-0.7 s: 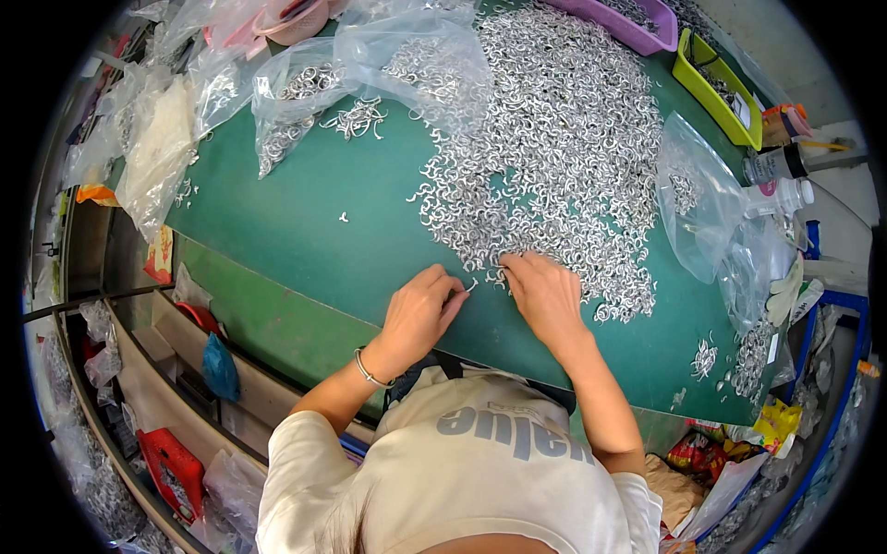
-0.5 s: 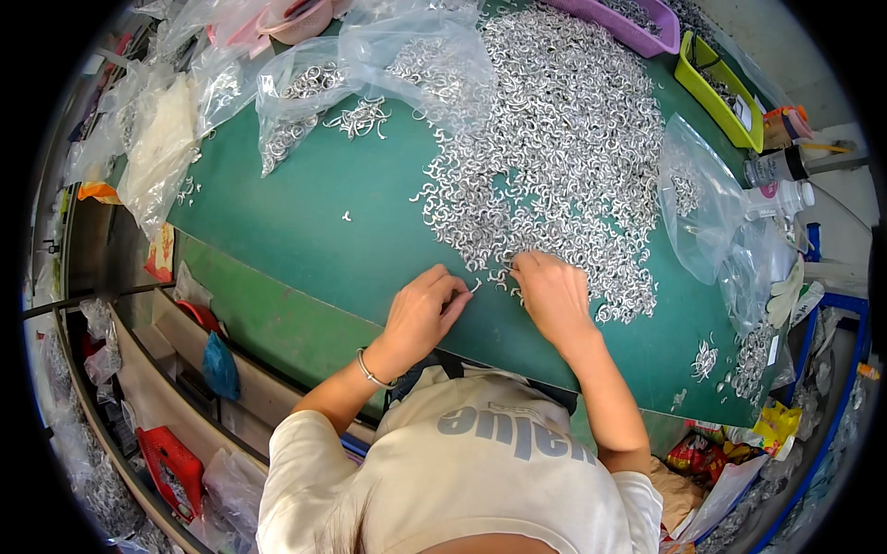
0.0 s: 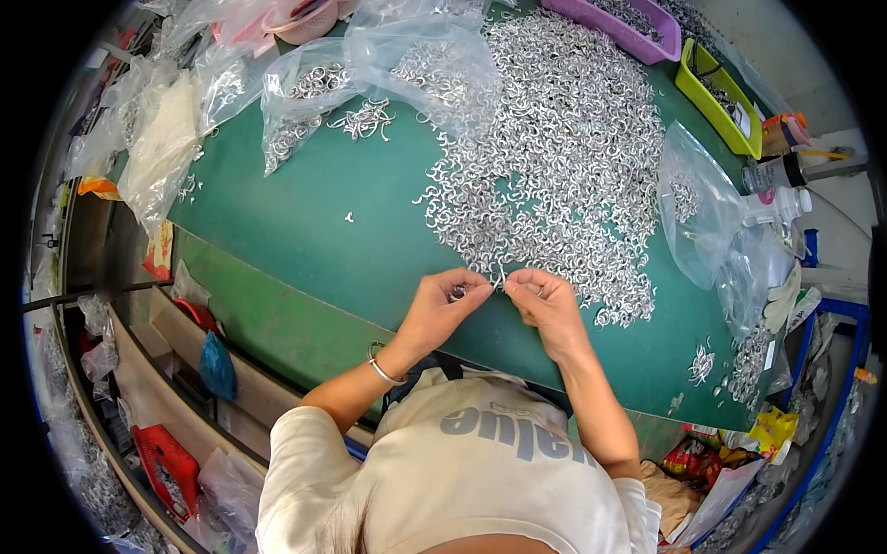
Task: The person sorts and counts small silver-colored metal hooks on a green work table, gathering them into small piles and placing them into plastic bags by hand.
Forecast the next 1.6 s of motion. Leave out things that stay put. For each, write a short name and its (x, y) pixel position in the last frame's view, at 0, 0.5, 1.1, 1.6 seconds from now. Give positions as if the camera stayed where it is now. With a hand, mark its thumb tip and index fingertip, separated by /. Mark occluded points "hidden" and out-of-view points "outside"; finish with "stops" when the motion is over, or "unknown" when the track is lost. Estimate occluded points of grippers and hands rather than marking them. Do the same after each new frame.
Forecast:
small silver metal hook: (498, 283) (497, 281) (411, 204) hidden
handful of silver metal hooks: (456, 292) (463, 290) (375, 210) (513, 275)
handful of silver metal hooks: hidden (521, 302) (515, 305) (576, 345)
left hand: (486, 290)/(487, 290) (490, 282)/(496, 289) (408, 201)/(414, 209) (545, 292)/(539, 293)
right hand: (507, 282)/(504, 285) (499, 291)/(501, 285) (524, 283)/(502, 280) (592, 327)/(581, 312)

